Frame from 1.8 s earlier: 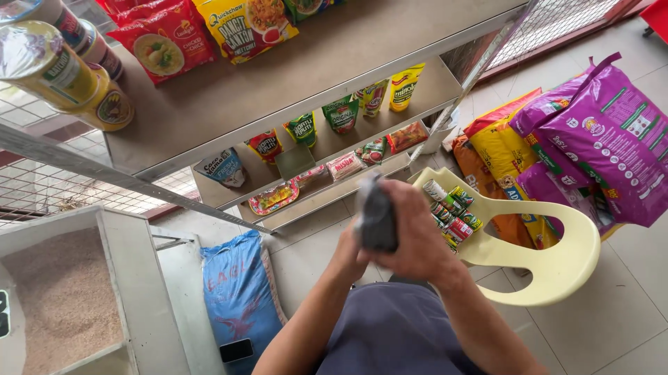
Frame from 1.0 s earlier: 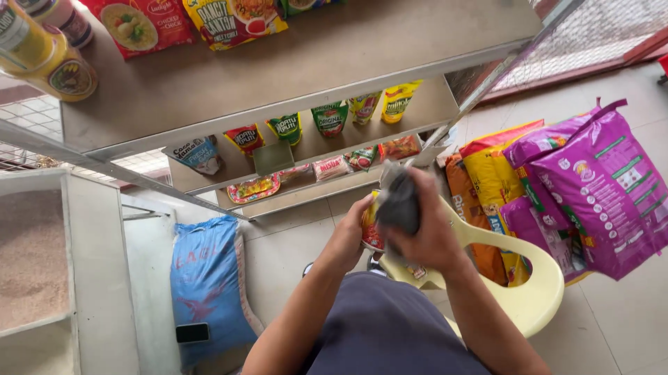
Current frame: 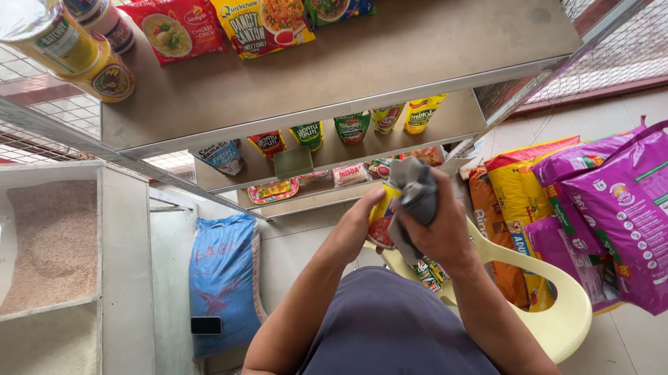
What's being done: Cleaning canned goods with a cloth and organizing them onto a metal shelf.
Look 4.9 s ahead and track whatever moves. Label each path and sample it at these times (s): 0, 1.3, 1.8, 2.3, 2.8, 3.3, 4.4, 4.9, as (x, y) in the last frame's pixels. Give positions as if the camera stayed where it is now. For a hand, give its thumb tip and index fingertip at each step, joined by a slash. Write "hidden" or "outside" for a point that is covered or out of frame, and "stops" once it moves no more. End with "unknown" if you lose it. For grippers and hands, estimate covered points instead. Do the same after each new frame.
gray and white cloth: (414, 202) (479, 206) (440, 224) (444, 218) (450, 204) (408, 226) (385, 225) (370, 221)
yellow and red labeled can: (383, 217) (425, 227) hidden hidden hidden hidden hidden (339, 245)
left hand: (378, 191)/(398, 195) (427, 192)/(450, 201) (428, 204)/(445, 197) (428, 207)/(443, 195) (413, 201)/(429, 192) (399, 203)/(415, 190) (361, 192)/(393, 195) (326, 210)/(359, 218)
right hand: (393, 214)/(418, 173) (459, 219)/(494, 171) (435, 242)/(475, 165) (433, 237)/(459, 176) (432, 217)/(473, 170) (401, 248)/(429, 176) (378, 248)/(400, 180) (355, 244)/(372, 195)

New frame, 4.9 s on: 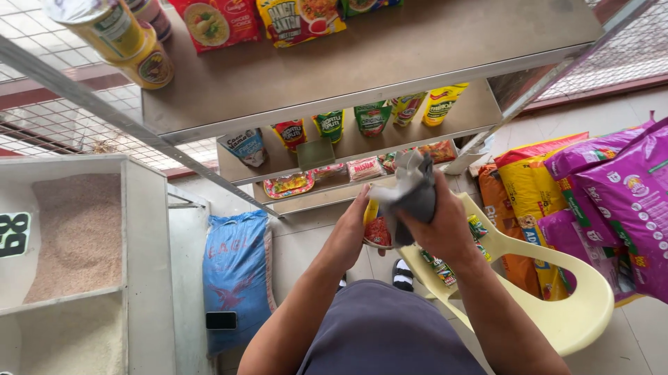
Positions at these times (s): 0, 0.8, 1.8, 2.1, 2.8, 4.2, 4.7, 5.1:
gray and white cloth: (408, 198) (350, 231) (431, 236) (439, 231) (433, 255) (411, 227) (404, 223) (400, 224)
yellow and red labeled can: (376, 223) (338, 219) (405, 238) (409, 245) (403, 258) (387, 250) (382, 225) (376, 229)
left hand: (363, 188)/(394, 197) (330, 198)/(362, 206) (405, 205)/(419, 210) (414, 209)/(418, 207) (398, 225)/(411, 218) (369, 213)/(386, 211) (370, 201)/(382, 202) (366, 200)/(384, 200)
right hand: (394, 220)/(409, 173) (348, 252)/(363, 188) (425, 262)/(445, 191) (433, 260)/(445, 186) (437, 280)/(430, 213) (407, 245)/(406, 193) (402, 242)/(405, 180) (398, 253)/(401, 181)

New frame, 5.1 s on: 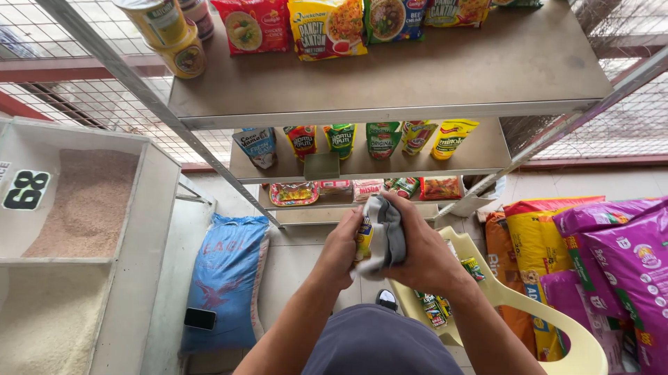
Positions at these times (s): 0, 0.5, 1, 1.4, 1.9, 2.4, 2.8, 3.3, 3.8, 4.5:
gray and white cloth: (383, 235) (404, 211) (375, 225) (363, 226) (387, 222) (381, 226) (466, 193) (418, 201) (417, 199) (422, 207)
yellow and red labeled can: (363, 240) (374, 234) (356, 233) (347, 235) (349, 238) (373, 218) (400, 207) hidden hidden (396, 205)
left hand: (358, 211)/(375, 214) (363, 205)/(377, 208) (365, 199)/(384, 206) (348, 205)/(359, 213) (346, 209)/(356, 216) (371, 204)/(379, 210) (412, 233)/(412, 193) (419, 220)/(423, 186) (420, 224)/(424, 189) (417, 229)/(423, 189)
right hand: (378, 264)/(391, 195) (392, 228)/(407, 188) (361, 255)/(393, 192) (347, 250)/(377, 200) (363, 231)/(391, 204) (375, 243)/(403, 196) (454, 193)/(459, 182) (408, 220)/(416, 184) stops

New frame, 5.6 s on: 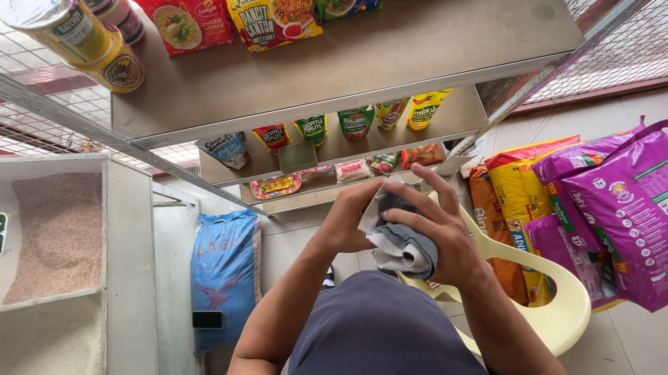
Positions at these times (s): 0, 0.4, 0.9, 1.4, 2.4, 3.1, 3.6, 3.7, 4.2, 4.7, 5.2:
gray and white cloth: (401, 237) (394, 237) (411, 221) (401, 236) (402, 227) (411, 217) (390, 215) (382, 225) (379, 228) (343, 240) (332, 234)
yellow and red labeled can: hidden hidden (376, 213) (386, 204) hidden (376, 209) (365, 208) (362, 208) (349, 207) (324, 220) (300, 231)
left hand: (399, 237)/(402, 190) (395, 239)/(400, 192) (400, 241)/(403, 192) (403, 226)/(397, 176) (402, 227)/(398, 182) (401, 230)/(398, 186) (394, 228)/(391, 187) (387, 226)/(385, 183) (375, 233)/(370, 190) (352, 248)/(350, 204) (315, 246)/(321, 208)
right hand: (387, 246)/(387, 211) (383, 250)/(385, 219) (394, 232)/(402, 198) (391, 240)/(386, 203) (385, 251)/(386, 210) (396, 226)/(399, 190) (379, 233)/(377, 193) (373, 249)/(367, 207) (364, 244)/(369, 208) (337, 252)/(329, 218) (320, 248)/(327, 211)

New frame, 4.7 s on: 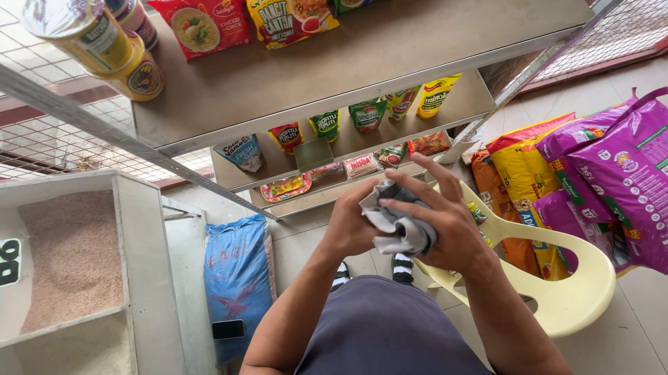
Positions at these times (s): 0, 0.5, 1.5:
gray and white cloth: (400, 221) (387, 217) (421, 216)
yellow and red labeled can: (371, 205) (347, 219) (406, 161)
left hand: (407, 229)/(401, 186) (365, 233)/(365, 194) (380, 141)/(419, 151)
right hand: (394, 234)/(385, 201) (376, 232)/(379, 194) (407, 216)/(418, 185)

